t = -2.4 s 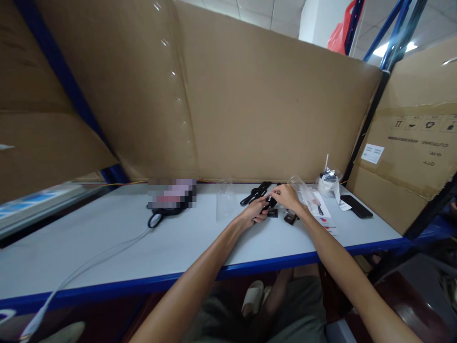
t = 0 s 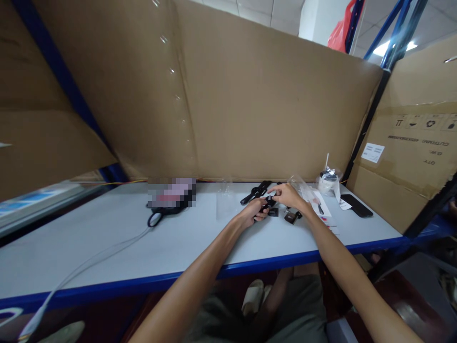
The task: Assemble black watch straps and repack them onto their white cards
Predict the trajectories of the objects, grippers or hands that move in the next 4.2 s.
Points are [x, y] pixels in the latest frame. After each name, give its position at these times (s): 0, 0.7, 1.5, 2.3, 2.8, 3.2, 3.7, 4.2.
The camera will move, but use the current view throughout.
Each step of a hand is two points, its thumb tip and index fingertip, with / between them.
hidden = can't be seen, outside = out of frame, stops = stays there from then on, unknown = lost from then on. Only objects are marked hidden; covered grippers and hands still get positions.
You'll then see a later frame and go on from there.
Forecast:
black watch-shaped strap assembly: [271, 201] [271, 202] [270, 203] [270, 202] [271, 203] [271, 202] [269, 203] [265, 188]
right hand: [275, 197]/[267, 194] [272, 194]/[269, 194] [271, 194]/[273, 201] [270, 193]/[274, 201] [268, 194]/[271, 202] [270, 193]/[271, 200] [268, 193]/[270, 198] [264, 191]/[266, 192]

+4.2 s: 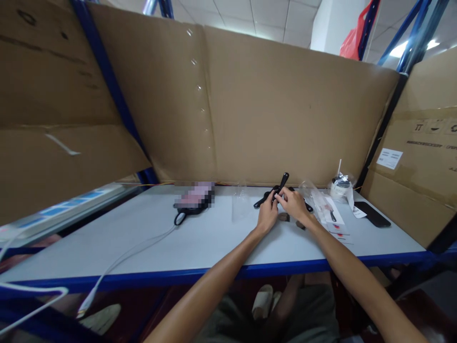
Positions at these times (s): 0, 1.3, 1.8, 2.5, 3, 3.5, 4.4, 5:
black watch-shaped strap assembly: [277, 192] [278, 192] [281, 195] [283, 198] [283, 198] [280, 195] [310, 195] [306, 196]
right hand: [276, 196]/[278, 197] [289, 181]/[288, 193] [280, 190]/[284, 199] [280, 191]/[284, 198] [280, 191]/[284, 199] [278, 189]/[282, 198] [310, 195]/[307, 195] [303, 196]/[304, 193]

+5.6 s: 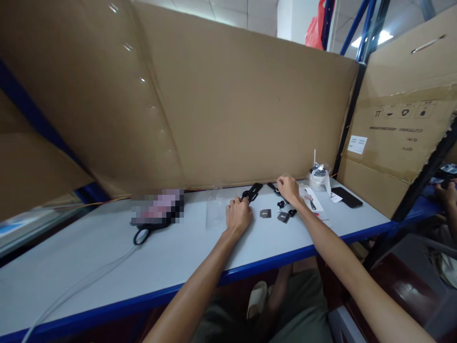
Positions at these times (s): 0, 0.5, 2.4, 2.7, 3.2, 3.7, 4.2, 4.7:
black watch-shaped strap body: [251, 195] [251, 193] [242, 191] [238, 191] [242, 193] [243, 193] [243, 192] [249, 193]
small square gray plate: [266, 213] [266, 213] [266, 213] [266, 213] [266, 213] [266, 213] [263, 212] [262, 202]
left hand: [247, 207]/[247, 204] [247, 206]/[247, 203] [247, 191]/[248, 199] [243, 194]/[246, 196] [250, 201]/[247, 196] [249, 196]/[250, 196] [247, 196]/[249, 195] [253, 193]/[251, 198]
right hand: [279, 181]/[277, 183] [276, 184]/[274, 185] [282, 213]/[290, 214] [276, 207]/[278, 209] [271, 206]/[267, 201] [274, 195]/[273, 194] [267, 218]/[268, 210] [262, 200]/[266, 199]

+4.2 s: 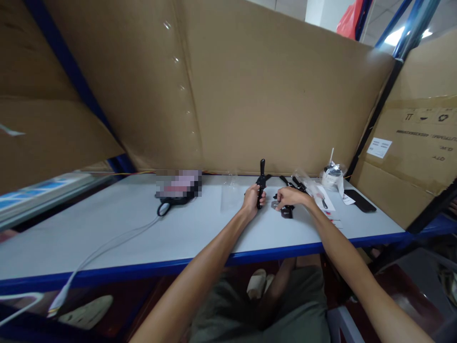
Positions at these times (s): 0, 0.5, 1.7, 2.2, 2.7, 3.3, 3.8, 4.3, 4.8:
black watch-shaped strap body: [261, 182] [266, 183] [271, 186] [267, 185] [267, 185] [273, 191] [272, 194] [272, 189] [272, 189]
small square gray plate: [275, 204] [275, 195] [273, 186] [266, 184] [266, 184] hidden hidden hidden hidden
small black cap piece: [279, 197] [279, 197] [279, 197] [278, 196] [283, 184] [274, 189] [273, 193] [272, 189] [272, 189]
left hand: [261, 186]/[263, 186] [267, 185]/[265, 189] [274, 187]/[270, 193] [269, 187]/[266, 192] [269, 188]/[268, 192] [272, 196]/[272, 197] [272, 195]/[271, 197] [275, 188]/[271, 195] [275, 189]/[271, 194]
right hand: [277, 211]/[279, 203] [274, 193]/[279, 192] [274, 187]/[278, 188] [279, 195]/[279, 191] [283, 188]/[285, 187] [275, 185]/[277, 183] [274, 189]/[277, 186] [273, 185]/[277, 191] [272, 183]/[277, 189]

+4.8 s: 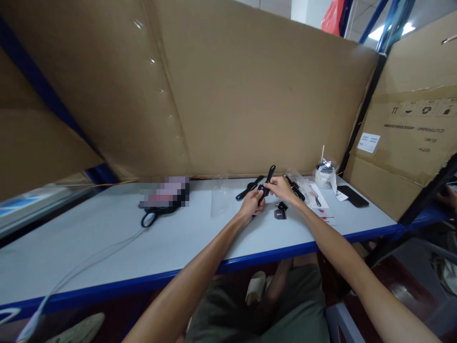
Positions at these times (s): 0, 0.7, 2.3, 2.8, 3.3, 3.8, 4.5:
right hand: [264, 184]/[269, 190] [274, 206]/[277, 203] [263, 187]/[263, 188] [263, 188]/[262, 190] [264, 187]/[264, 189] [266, 188]/[267, 190] [263, 187]/[264, 194]

